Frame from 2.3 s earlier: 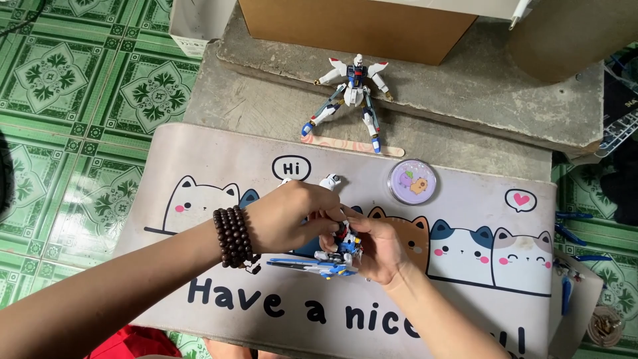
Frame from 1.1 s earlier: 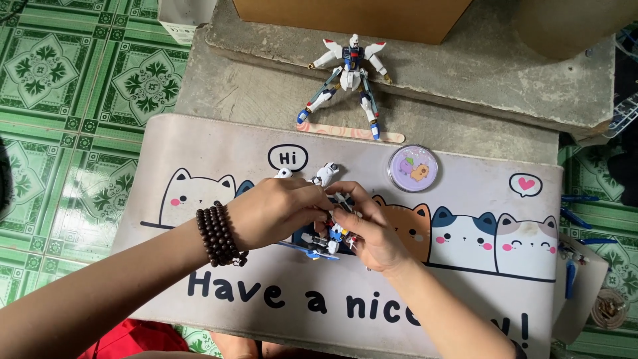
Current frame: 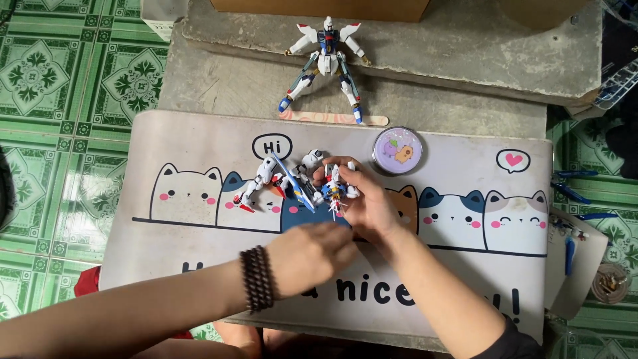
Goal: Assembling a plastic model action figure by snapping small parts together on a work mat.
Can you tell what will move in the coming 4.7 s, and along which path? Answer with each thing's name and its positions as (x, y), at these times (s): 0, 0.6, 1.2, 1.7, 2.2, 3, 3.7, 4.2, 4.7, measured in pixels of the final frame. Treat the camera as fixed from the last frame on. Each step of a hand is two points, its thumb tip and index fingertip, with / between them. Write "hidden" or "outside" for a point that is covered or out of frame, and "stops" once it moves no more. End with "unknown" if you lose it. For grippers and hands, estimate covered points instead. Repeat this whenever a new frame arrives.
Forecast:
white and blue robot upper body with shield: (332, 186) (326, 196) (322, 196) (326, 194) (324, 192) (335, 178) (336, 178) (337, 177) (334, 182)
left hand: (334, 265)/(347, 253) (294, 180)/(298, 178) (309, 183)/(309, 176) (307, 186)/(308, 181) (310, 180)/(309, 177) (322, 175)/(327, 168) (321, 179)/(324, 172) (312, 192)/(328, 172) (302, 198)/(318, 183)
right hand: (344, 168)/(325, 162) (338, 175)/(316, 171) (332, 171)/(315, 158) (336, 169)/(321, 164) (334, 169)/(317, 166) (350, 170)/(333, 149) (350, 176)/(334, 158) (354, 179)/(330, 163) (347, 188)/(325, 169)

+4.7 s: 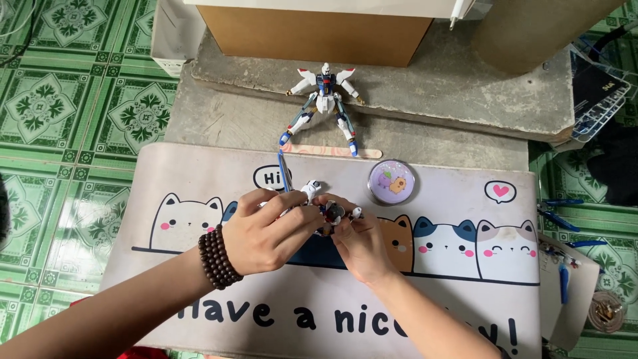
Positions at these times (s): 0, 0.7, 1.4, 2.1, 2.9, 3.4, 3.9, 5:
white and blue robot upper body with shield: (332, 213) (324, 222) (320, 224) (318, 227) (329, 203) (323, 212) (335, 210) (341, 188)
left hand: (302, 229)/(317, 215) (293, 233)/(306, 225) (304, 220)/(307, 211) (311, 219)/(309, 207) (309, 205)/(306, 199) (300, 232)/(301, 196) (298, 253)/(309, 208) (196, 285)/(200, 274)
right hand: (344, 220)/(323, 200) (334, 235)/(316, 208) (338, 206)/(323, 216) (332, 209)/(318, 220) (321, 233)/(327, 192) (331, 232)/(315, 197) (356, 214)/(327, 209) (362, 186)/(330, 179)

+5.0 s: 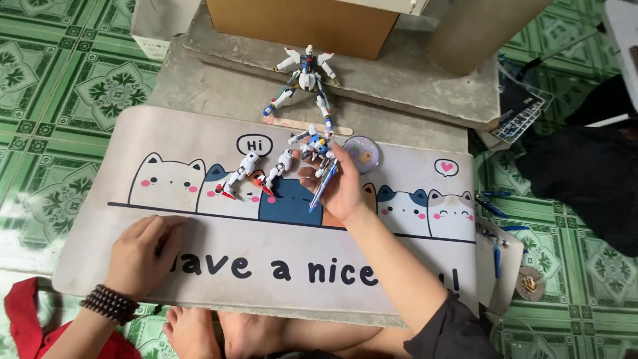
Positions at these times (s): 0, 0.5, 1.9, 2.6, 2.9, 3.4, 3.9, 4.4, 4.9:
white and blue robot upper body with shield: (318, 147) (317, 144) (330, 161) (311, 139) (311, 140) (308, 149) (312, 148) (292, 150) (291, 150)
white robot leg with red foot: (240, 174) (240, 174) (240, 174) (275, 155) (282, 151) (272, 160) (273, 161) (263, 160) (264, 161)
left hand: (177, 233)/(182, 221) (172, 244)/(174, 234) (247, 191)/(241, 147) (271, 157)/(275, 139) (275, 163)/(281, 144) (268, 167)/(272, 145) (276, 178)/(269, 151) (271, 168)/(256, 155) (274, 171)/(253, 156)
right hand: (336, 144)/(308, 140) (331, 150)/(312, 153) (346, 170)/(328, 172) (321, 148)/(316, 133) (321, 149)/(315, 131) (317, 164)/(314, 136) (320, 164)/(321, 134) (300, 163)/(303, 138) (299, 164)/(303, 145)

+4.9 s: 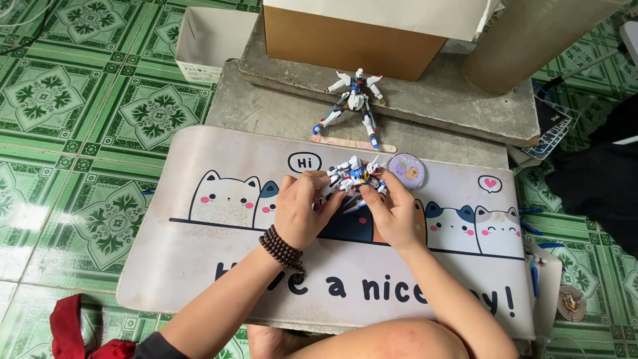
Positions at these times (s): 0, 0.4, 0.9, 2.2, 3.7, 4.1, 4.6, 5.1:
white and blue robot upper body with shield: (357, 176) (355, 180) (354, 180) (309, 131) (324, 154) (322, 152) (321, 154) (319, 157)
white robot leg with red foot: (330, 185) (330, 190) (332, 192) (311, 178) (337, 198) stops
white robot leg with red foot: hidden hidden hidden (333, 183) (357, 173) (352, 179) (347, 180) (346, 181)
left hand: (341, 195)/(324, 182) (337, 194)/(334, 178) (339, 198)/(336, 182) (305, 164)/(308, 139) (328, 187)/(333, 163) (327, 184)/(327, 156) stops
right hand: (364, 188)/(365, 169) (364, 191)/(373, 172) (362, 191)/(369, 171) (335, 213)/(328, 188) (362, 188)/(370, 167) (355, 197)/(358, 169) (352, 199)/(354, 170) (352, 200)/(353, 169)

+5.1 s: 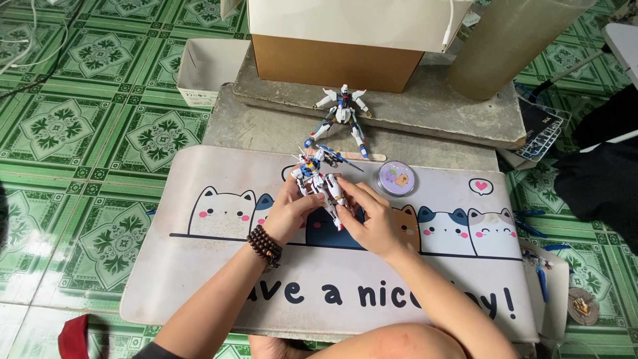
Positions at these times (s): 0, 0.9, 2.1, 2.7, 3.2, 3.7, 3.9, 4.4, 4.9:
white and blue robot upper body with shield: (309, 169) (332, 186) (317, 169) (317, 173) (325, 177) (326, 181) (328, 181) (319, 183) (322, 182)
white robot leg with red foot: (330, 207) (338, 228) (337, 209) (339, 213) hidden hidden hidden hidden hidden
white robot leg with red foot: (335, 189) (351, 204) (343, 188) (339, 186) (348, 196) stops
left hand: (320, 196)/(315, 164) (332, 214)/(331, 174) (326, 198)/(313, 160) (329, 197)/(311, 154) (334, 215)/(303, 158) (339, 214)/(304, 161) (339, 210)/(307, 160) (321, 191)/(321, 175) (318, 187)/(319, 173)
right hand: (341, 207)/(339, 178) (350, 206)/(348, 186) (345, 199)/(344, 172) (340, 200)/(341, 173) (337, 210)/(349, 174) (337, 207)/(349, 173) (342, 206)/(351, 172) (337, 205)/(348, 172) (339, 207)/(352, 167)

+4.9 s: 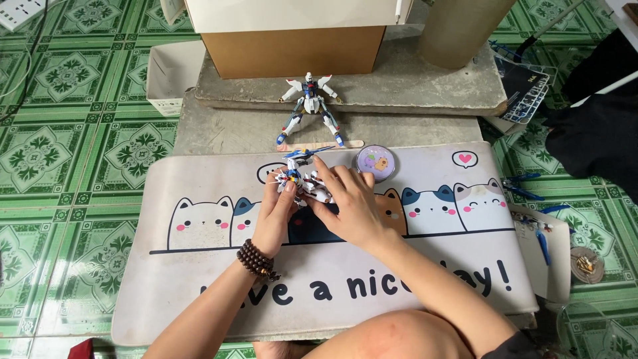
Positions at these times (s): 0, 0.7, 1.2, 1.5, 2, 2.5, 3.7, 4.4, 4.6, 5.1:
white and blue robot upper body with shield: (292, 178) (297, 180) (297, 182) (294, 179) (297, 178) (285, 164) (324, 167) (316, 172) (311, 179) (310, 183)
white robot leg with red foot: hidden hidden hidden hidden hidden (306, 198) (304, 201) (308, 214) (305, 217) (302, 220)
white robot leg with red foot: (318, 190) (319, 193) (318, 195) (317, 194) (320, 198) (306, 184) (314, 204) (318, 215) (316, 219) (313, 221)
left hand: (289, 185)/(291, 170) (296, 189)/(297, 171) (299, 190)/(300, 172) (297, 189)/(299, 172) (296, 185)/(299, 172) (302, 196)/(273, 153) (303, 197)/(297, 175) (305, 197)/(303, 180) (295, 187)/(293, 188) (293, 193)/(290, 192)
right hand: (313, 202)/(319, 160) (317, 204)/(315, 172) (319, 205)/(317, 173) (317, 205)/(314, 174) (315, 207)/(316, 176) (314, 194)/(309, 173) (327, 185)/(334, 154) (315, 197)/(325, 151) (311, 205)/(320, 158) (310, 204)/(317, 162)

